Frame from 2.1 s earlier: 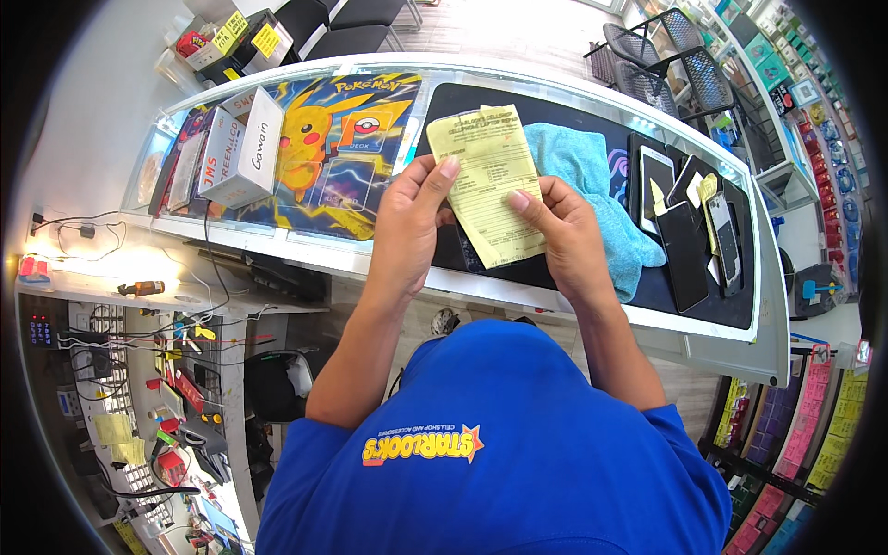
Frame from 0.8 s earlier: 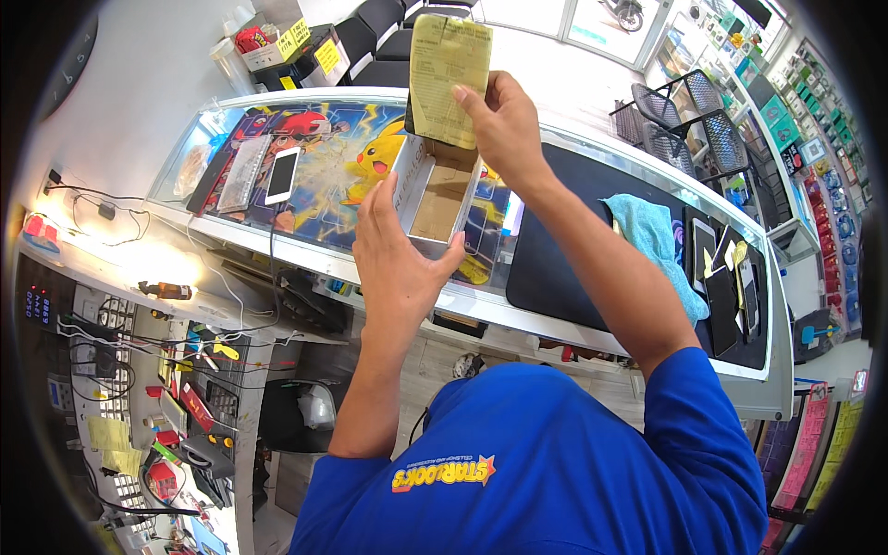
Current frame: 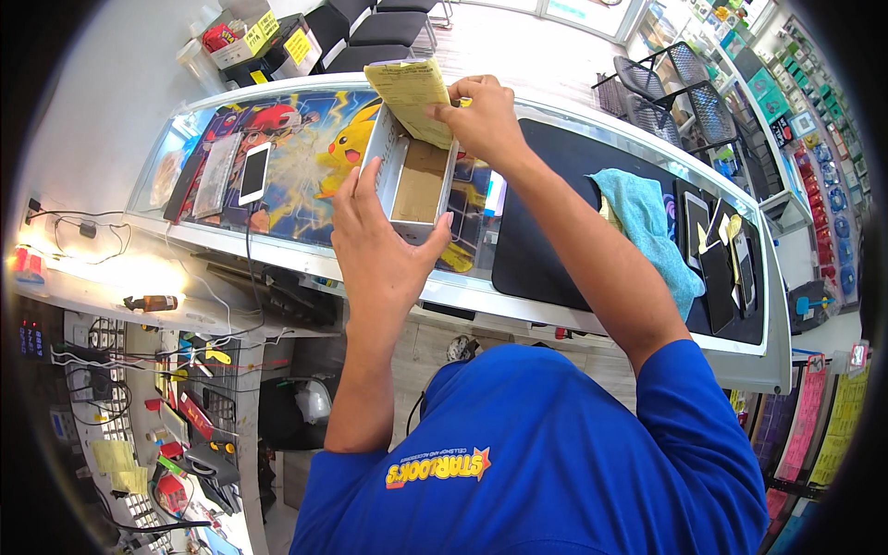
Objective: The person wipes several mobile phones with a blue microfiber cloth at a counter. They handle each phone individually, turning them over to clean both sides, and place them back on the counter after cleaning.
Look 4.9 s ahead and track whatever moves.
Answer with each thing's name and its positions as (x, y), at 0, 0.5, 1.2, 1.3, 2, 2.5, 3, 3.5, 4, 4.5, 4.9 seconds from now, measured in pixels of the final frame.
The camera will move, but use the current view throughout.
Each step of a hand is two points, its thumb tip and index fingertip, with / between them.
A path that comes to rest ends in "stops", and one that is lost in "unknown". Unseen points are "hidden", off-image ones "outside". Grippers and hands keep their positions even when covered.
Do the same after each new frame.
black phone with yellow receipt: (413, 101) (421, 105) (423, 123) (423, 131) (440, 126) stops
black-screen smartphone with white back: (717, 286) (717, 286) (717, 286) (717, 286) (717, 286) (708, 276) (705, 245) (562, 230) (595, 245) (594, 251) (531, 243)
left hand: (440, 219)/(372, 160) (445, 217)/(375, 162) (446, 216)/(376, 162) (445, 216)/(375, 162) (499, 261)/(467, 206) (700, 245)/(699, 227) (708, 250)/(703, 247) (561, 200)/(617, 207) (601, 223)/(597, 219) (608, 236)/(616, 235) (506, 220)/(555, 196)
right hand: (430, 111)/(442, 107) (432, 115)/(447, 106) (423, 110)/(434, 87) (422, 110)/(434, 87) (601, 176)/(597, 165) (696, 304)/(729, 278) (687, 284)/(731, 238) (653, 294)/(646, 270) (638, 241)/(620, 224) (616, 259)/(599, 264) (619, 264)/(593, 275)

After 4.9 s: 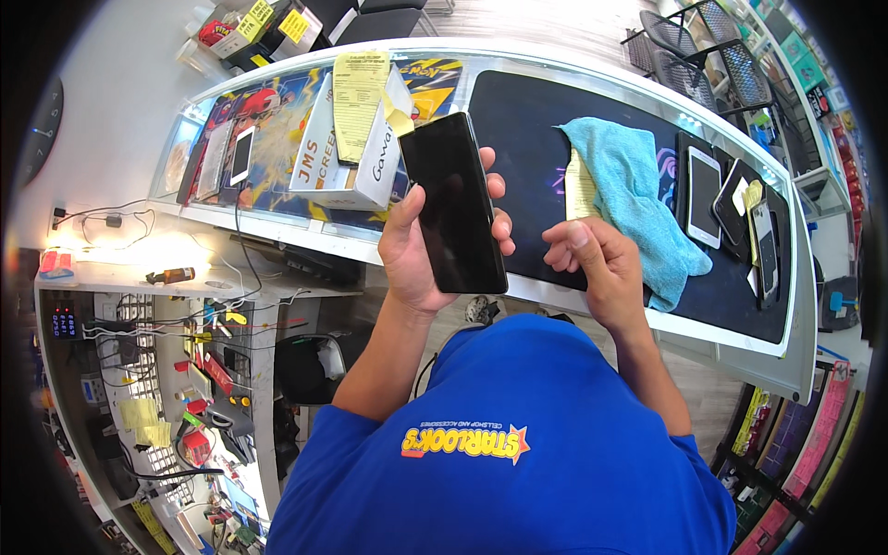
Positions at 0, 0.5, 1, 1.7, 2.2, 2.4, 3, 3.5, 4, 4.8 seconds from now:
black-screen smartphone with white back: (452, 204) (431, 222) (288, 94) (343, 115) (353, 105) stops
blue microfiber cloth: (631, 205) (631, 205) (631, 205) (631, 205) (778, 181) (784, 208) (785, 283) (659, 226) (656, 258) (656, 258)
black keypad phone: hidden hidden hidden hidden (621, 150) (621, 150) (643, 162) (586, 123) (629, 165) (601, 118)
small white label strip: hidden hidden hidden hidden (637, 159) (637, 159) (606, 117) (581, 88) (556, 96) (530, 162)
left hand: (405, 183)/(483, 150) (378, 207)/(458, 162) (279, 85)/(275, 66) (340, 114)/(328, 90) (495, 128)/(484, 89) (623, 232)/(601, 185) (611, 158)/(641, 139) (576, 102)/(580, 108) (554, 102)/(565, 121) (609, 111)/(603, 101)
right hand: (570, 227)/(547, 239) (537, 245)/(530, 248) (540, 241)/(529, 250) (578, 239)/(582, 223) (810, 211)/(801, 189) (826, 244)/(816, 210) (816, 308)/(810, 276) (638, 264)/(663, 220) (645, 158)/(633, 157) (612, 179)/(598, 175)

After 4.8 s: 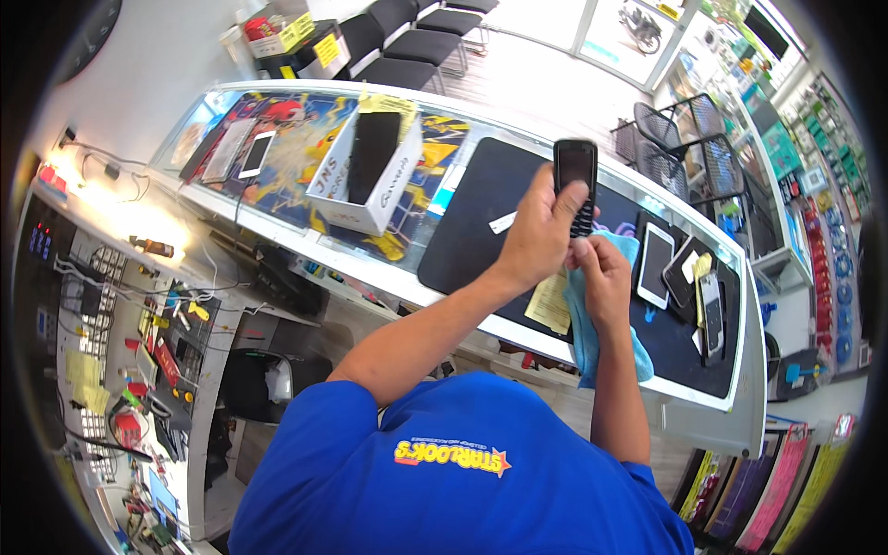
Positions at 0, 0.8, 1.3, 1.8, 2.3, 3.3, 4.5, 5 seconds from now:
blue microfiber cloth: (599, 305) (599, 305) (608, 286) (609, 315) stops
black keypad phone: (574, 187) (362, 174) (353, 177) stops
silver disassembled phone frame: (712, 314) (712, 314) (712, 314) (712, 314) (710, 303) (738, 312) (530, 172) (444, 100)
crumpled yellow receipt: (702, 269) (702, 269) (702, 269) (702, 269) (698, 260) (727, 261) (311, 194) (356, 101)
left hand: (582, 182)/(579, 176) (356, 171)/(363, 152) (518, 235)/(529, 207) (694, 277)/(689, 237) (699, 270)/(699, 243) (759, 264)/(756, 246) (282, 175)/(303, 151) (308, 85)/(323, 69)
right hand: (576, 241)/(565, 238) (566, 243)/(558, 244) (584, 324)/(601, 309) (642, 328)/(658, 314) (706, 322)/(717, 310) (750, 342)/(736, 307) (560, 177)/(507, 154) (465, 107)/(457, 103)

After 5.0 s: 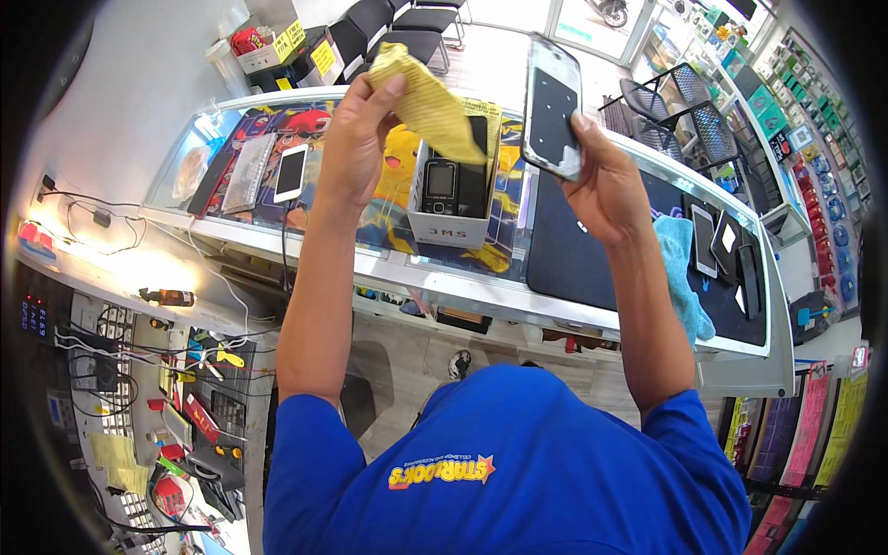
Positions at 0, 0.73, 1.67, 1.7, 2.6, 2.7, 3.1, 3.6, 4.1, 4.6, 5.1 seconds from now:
black phone with yellow receipt: (480, 117) (480, 117) (480, 117) (480, 117) (480, 117) (480, 117) (480, 117) (480, 117) (477, 120) (463, 146) (463, 138)
black-screen smartphone with white back: (470, 166) (470, 166) (470, 166) (470, 166) (470, 166) (470, 166) (470, 166) (470, 166) (464, 164) (461, 182) (459, 176)
silver disassembled phone frame: (552, 107) (608, 260) (604, 193) (597, 185) (611, 219) (609, 217) (602, 210) (606, 151) (518, 64) (454, 118) hidden
crumpled yellow receipt: (426, 104) (589, 208) (569, 220) (571, 226) (609, 211) (608, 205) (596, 203) (606, 148) (515, 62) (452, 116) (452, 124)
left hand: (394, 83)/(401, 65) (581, 179)/(589, 158) (568, 150)/(568, 157) (570, 152)/(571, 159) (586, 210)/(577, 182) (594, 225)/(594, 197) (590, 211)/(570, 180) (467, 118)/(457, 98) (468, 118)/(466, 97) (455, 160)/(442, 129) (460, 161)/(439, 117)
right hand: (581, 116)/(563, 110) (646, 190)/(604, 181) (615, 204)/(587, 197) (615, 197)/(583, 193) (630, 210)/(617, 197) (629, 207)/(613, 193) (626, 193)/(598, 183) (632, 147)/(619, 129) (525, 54)/(518, 49) (464, 135)/(454, 128) (486, 156)/(478, 135)

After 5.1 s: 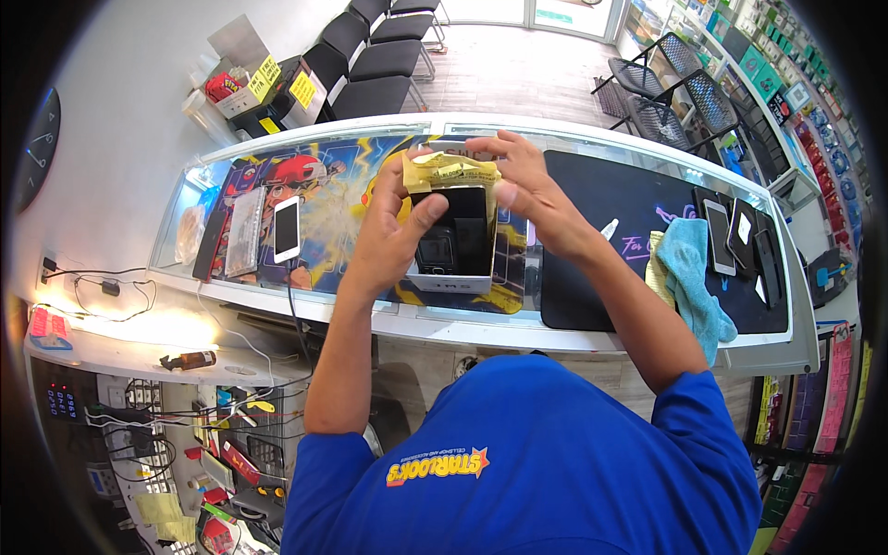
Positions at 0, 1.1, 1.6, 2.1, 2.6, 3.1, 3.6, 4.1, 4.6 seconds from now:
white cardboard box: (451, 236) (451, 236) (451, 236) (451, 236) (451, 236) (451, 236) (451, 236) (463, 223) (473, 228)
black phone with yellow receipt: (455, 179) (464, 132) (466, 137) (466, 141) (458, 137) (463, 138) (471, 153) (472, 158) (471, 168)
black-screen smartphone with white back: (458, 222) (465, 162) (461, 165) (454, 167) (450, 165) (455, 167) (457, 181) (465, 189) (472, 195)
black keypad phone: (436, 251) (444, 184) (446, 215) (449, 242) (465, 236) (460, 230) (371, 235) stops
crumpled yellow receipt: (441, 162) (448, 98) (450, 97) (445, 94) (438, 97) (447, 98) (455, 102) (463, 113) (475, 118)
left hand: (456, 211)/(426, 158) (449, 170)/(417, 123) (440, 204)/(439, 164) (457, 261)/(440, 209) (472, 250)/(456, 201) (465, 213)/(458, 183) (372, 206)/(361, 189) (424, 185)/(411, 148) (430, 145)/(453, 146)
right hand: (482, 200)/(471, 171) (469, 142)/(475, 119) (468, 141)/(469, 127) (461, 139)/(465, 131) (455, 136)/(454, 131) (459, 131)/(462, 125) (471, 136)/(476, 126) (486, 143)/(480, 127) (501, 140)/(485, 121)

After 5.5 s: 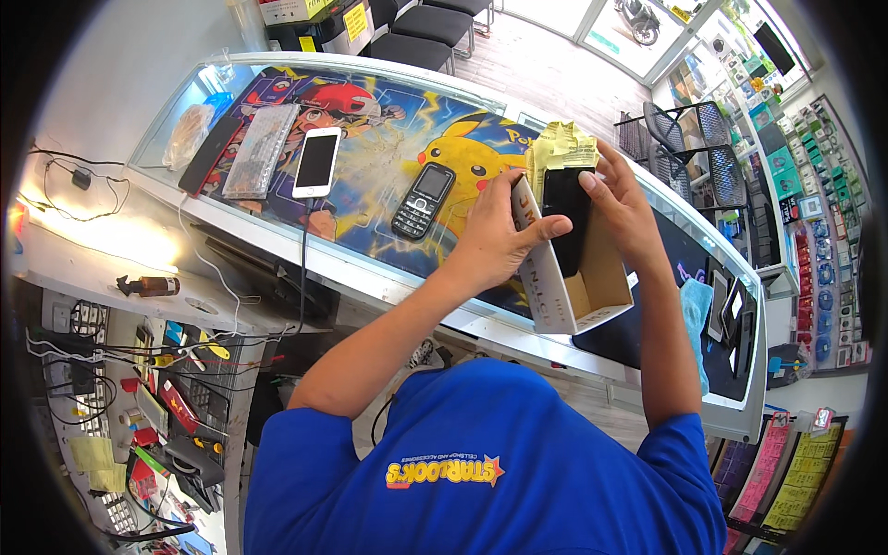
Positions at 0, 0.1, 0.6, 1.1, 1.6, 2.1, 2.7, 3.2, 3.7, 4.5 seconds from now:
white cardboard box: (572, 261) (579, 260) (602, 255) (618, 261) (616, 266) (619, 265) (618, 261) (580, 255) (582, 271) (582, 271)
black phone with yellow receipt: (563, 166) (568, 168) (569, 199) (584, 216) (591, 212) (586, 227) (581, 225) (519, 219) hidden hidden
black-screen smartphone with white back: (566, 215) (573, 215) (587, 225) (602, 236) hidden hidden hidden (554, 237) hidden hidden
crumpled yellow receipt: (563, 137) (563, 140) (568, 182) (581, 200) (585, 202) (582, 216) (576, 217) (512, 217) (543, 231) hidden
left hand: (570, 229)/(511, 172) (581, 239)/(516, 179) (544, 256)/(541, 188) (569, 262)/(574, 168) (591, 262)/(578, 190) (580, 295)/(576, 200) (578, 294)/(581, 201) (542, 296)/(508, 218) (435, 374)/(392, 342) (234, 510)/(233, 499)
right hand: (585, 172)/(588, 142) (589, 183)/(605, 141) (594, 288)/(589, 262) (591, 291)/(587, 269) (591, 290)/(592, 272) (597, 286)/(612, 277) (593, 287)/(613, 268) (608, 328)/(611, 315) (525, 438)/(504, 402) (192, 475)/(203, 470)

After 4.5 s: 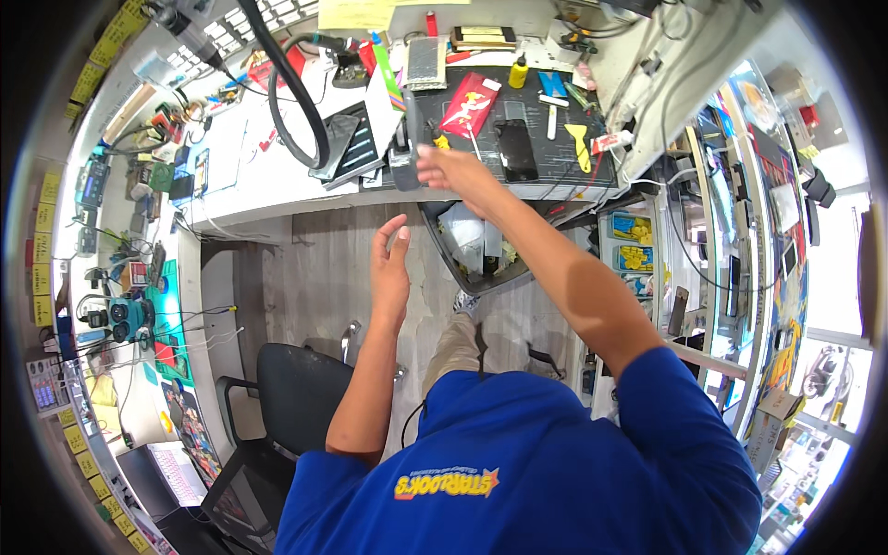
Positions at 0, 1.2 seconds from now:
left hand: (404, 230)/(405, 220) (403, 184)/(408, 184)
right hand: (421, 150)/(416, 161) (412, 287)/(422, 285)

